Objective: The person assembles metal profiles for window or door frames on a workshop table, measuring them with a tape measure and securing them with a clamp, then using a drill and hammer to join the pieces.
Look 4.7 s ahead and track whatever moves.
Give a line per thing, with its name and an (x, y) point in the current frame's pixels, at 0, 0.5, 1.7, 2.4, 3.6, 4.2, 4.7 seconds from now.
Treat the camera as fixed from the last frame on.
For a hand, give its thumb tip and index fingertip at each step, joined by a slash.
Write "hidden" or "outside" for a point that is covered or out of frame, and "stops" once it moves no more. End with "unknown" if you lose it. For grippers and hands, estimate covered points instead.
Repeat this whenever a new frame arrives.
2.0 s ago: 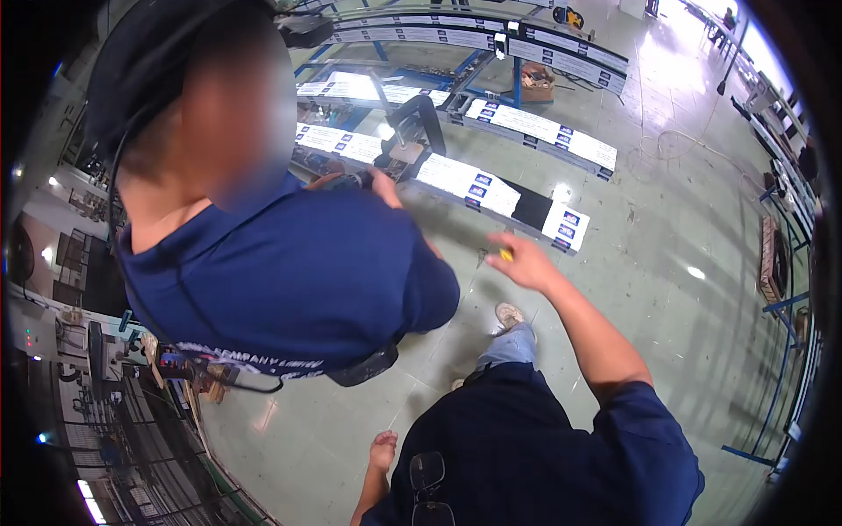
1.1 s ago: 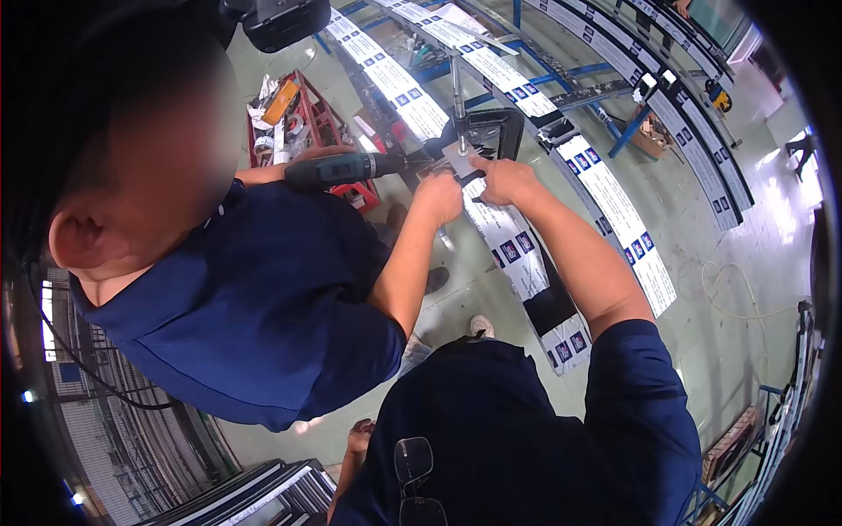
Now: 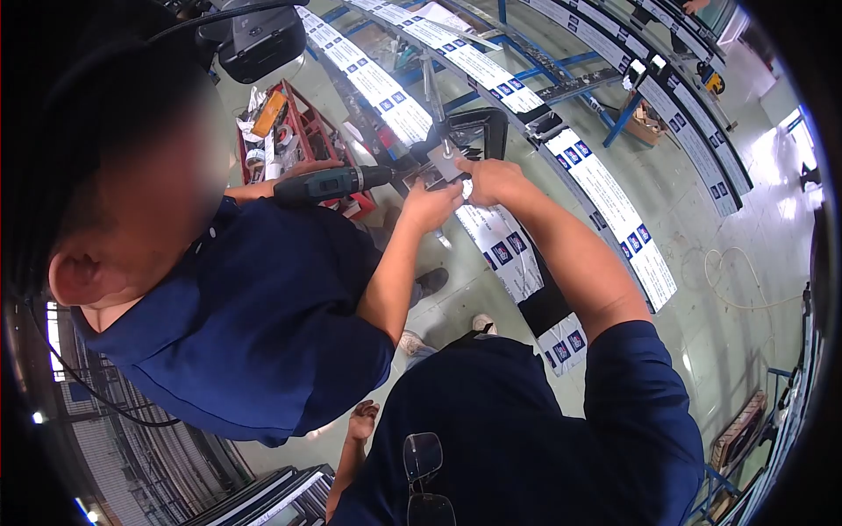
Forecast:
left hand: (361, 403)/(370, 399) (371, 404)/(370, 394) (360, 393)/(369, 390) (434, 239)/(431, 233) (458, 200)/(457, 183) stops

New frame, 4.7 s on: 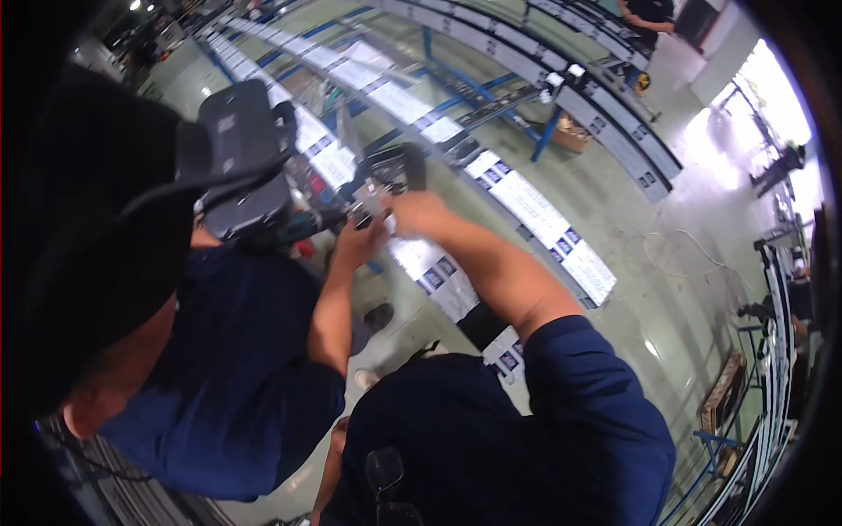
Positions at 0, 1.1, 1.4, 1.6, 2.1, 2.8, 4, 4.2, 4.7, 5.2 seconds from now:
yellow tape measure: hidden hidden hidden hidden hidden (378, 331) hidden hidden (419, 445) hidden
left hand: (383, 233)/(387, 215) (385, 232)/(386, 216) (364, 224)/(373, 209) (376, 234)/(379, 224) (377, 232)/(380, 226) (377, 236)/(382, 225) (343, 416)/(345, 409) (333, 420)/(336, 415) (288, 485)/(284, 482) (110, 421)/(114, 421)
right hand: (399, 225)/(386, 201) (405, 228)/(385, 197) (399, 230)/(388, 209) (390, 300)/(363, 269) (623, 27)/(661, 24) (379, 342)/(347, 296) (418, 337)/(427, 300) (393, 372)/(400, 340) (392, 446)/(405, 443) (279, 385)/(293, 383)

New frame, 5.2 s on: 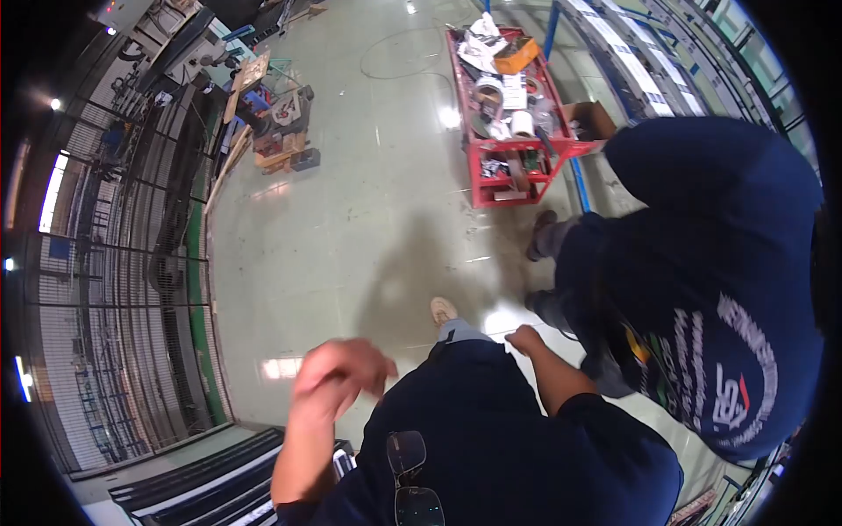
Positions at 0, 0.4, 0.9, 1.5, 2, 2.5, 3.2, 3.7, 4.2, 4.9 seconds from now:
yellow tape measure: hidden hidden hidden hidden (482, 64) (472, 42) (485, 48) (495, 53) (491, 78) (433, 71)
gray pneumatic drill with hose: hidden hidden (486, 70) (486, 70) (486, 70) (484, 64) (492, 27) (505, 39) (501, 39) (547, 24)
white woven sack: (480, 46) (480, 46) (480, 46) (480, 46) (480, 46) (480, 46) (483, 39) (484, 52) (483, 45) (500, 25)
orange container of drill bits: (517, 54) (517, 54) (517, 54) (517, 54) (517, 54) (517, 54) (517, 54) (517, 54) (515, 60) (486, 57)
left hand: (346, 376)/(368, 380) (120, 140)/(107, 186) outside (423, 12)/(427, 14) (457, 34)/(466, 27) (460, 22)/(473, 19) (471, 5)/(474, 6) (482, 15)/(486, 16) (478, 12)/(484, 13) outside
right hand: (505, 335)/(517, 339) (458, 215)/(472, 214) (486, 162)/(497, 177) (480, 86)/(493, 91) (474, 58)/(484, 65) (468, 37)/(477, 43) (476, 31)/(479, 37) (505, 44)/(502, 60) (507, 74)/(497, 80) (456, 71)/(447, 76)

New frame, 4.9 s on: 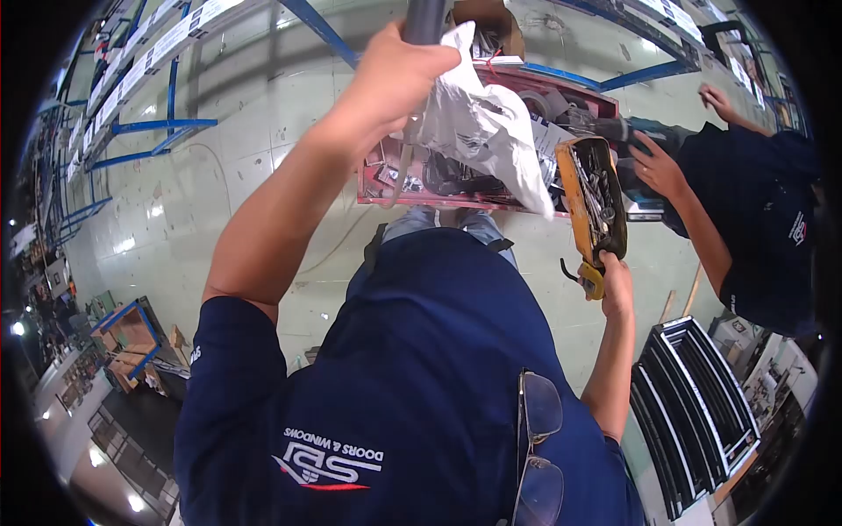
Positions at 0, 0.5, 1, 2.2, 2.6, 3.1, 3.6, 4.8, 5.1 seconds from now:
yellow tape measure: (591, 280) (583, 280) (587, 279) (494, 229) (506, 206) (515, 150) hidden hidden hidden
gray pneumatic drill with hose: (424, 20) (124, 51) (56, 222) (71, 295) (85, 313) (89, 316) (89, 346) (61, 283) (43, 285)
white woven sack: (484, 125) (320, 77) (198, 181) (208, 249) (218, 264) (223, 258) (230, 286) (226, 233) (239, 218)
orange container of drill bits: (593, 200) (577, 200) (577, 198) (451, 170) (491, 137) (452, 114) (462, 99) stops
left hand: (451, 52)/(441, 40) (125, 7)/outside (38, 195)/(42, 167) (105, 279)/(100, 267) (111, 297)/(109, 281) (118, 303)/(120, 287) (126, 329)/(120, 321) (113, 273)/(103, 246) (100, 270)/(93, 235)
right hand: (604, 251)/(590, 258) (595, 251)/(583, 259) (596, 250)/(583, 258) (481, 201)/(479, 215) (501, 175)/(490, 187) (497, 123)/(507, 135) (453, 117)/(467, 108) (503, 119)/(448, 123) (415, 136)/(419, 133)

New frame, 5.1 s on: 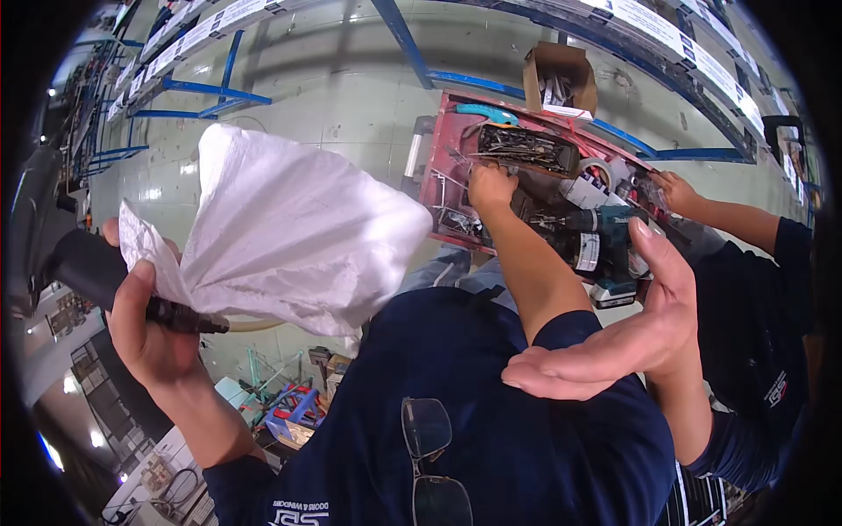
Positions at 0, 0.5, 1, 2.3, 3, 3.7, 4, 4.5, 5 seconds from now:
yellow tape measure: hidden hidden (673, 294) (735, 286) (669, 329) (624, 351) (613, 363) (644, 378) (632, 390)
gray pneumatic drill with hose: (63, 252) (56, 238) (171, 56) (547, 96) hidden hidden hidden (801, 329) hidden
white woven sack: (300, 234) (298, 253) (385, 193) (497, 213) (522, 186) (515, 183) (510, 177) stops
thin metal drill bit: hidden hidden hidden (772, 278) (737, 295) (656, 343) (641, 334) (645, 359) hidden
left hand: (140, 270)/(133, 220) (165, 281)/(144, 218) (309, 165)/(287, 97) (525, 141)/(525, 125) (586, 156)/(581, 151) (547, 232)/(576, 200) (581, 330)/(589, 304) (642, 369)/(642, 361) (579, 160)/(578, 156)
right hand: (479, 178)/(482, 175) (502, 193)/(480, 165) (667, 277)/(574, 405) (698, 215)/(702, 206) (720, 303)/(717, 296) (647, 341)/(640, 339) (625, 347)/(622, 348) (639, 373)/(643, 371) (629, 382)/(626, 385)

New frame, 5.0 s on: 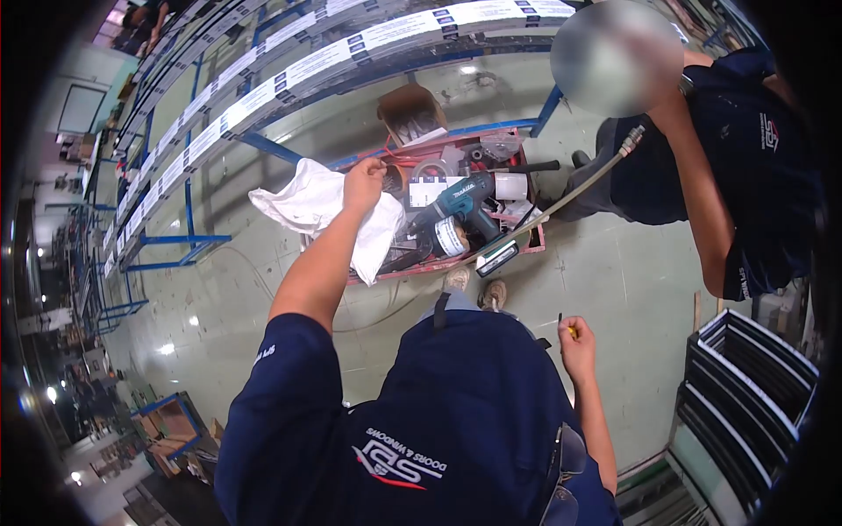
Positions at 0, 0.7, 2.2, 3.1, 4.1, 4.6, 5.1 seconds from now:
yellow tape measure: (572, 333) hidden (567, 374) hidden hidden (582, 387) hidden
white woven sack: (329, 210) (329, 210) (222, 172) (357, 227) (391, 220) (360, 235) (362, 233)
left hand: (384, 171)/(384, 169) (375, 177)/(374, 168) (145, 141)/(163, 130) (359, 259)/(348, 247) (371, 217)/(354, 196) (394, 262)/(382, 257) (394, 253)/(384, 249)
right hand: (561, 326)/(562, 330) (543, 401)/(541, 405) (570, 354)/(568, 358) (583, 366)/(581, 369) (579, 383)/(576, 384) (585, 368)/(583, 369) (565, 373)/(564, 375)

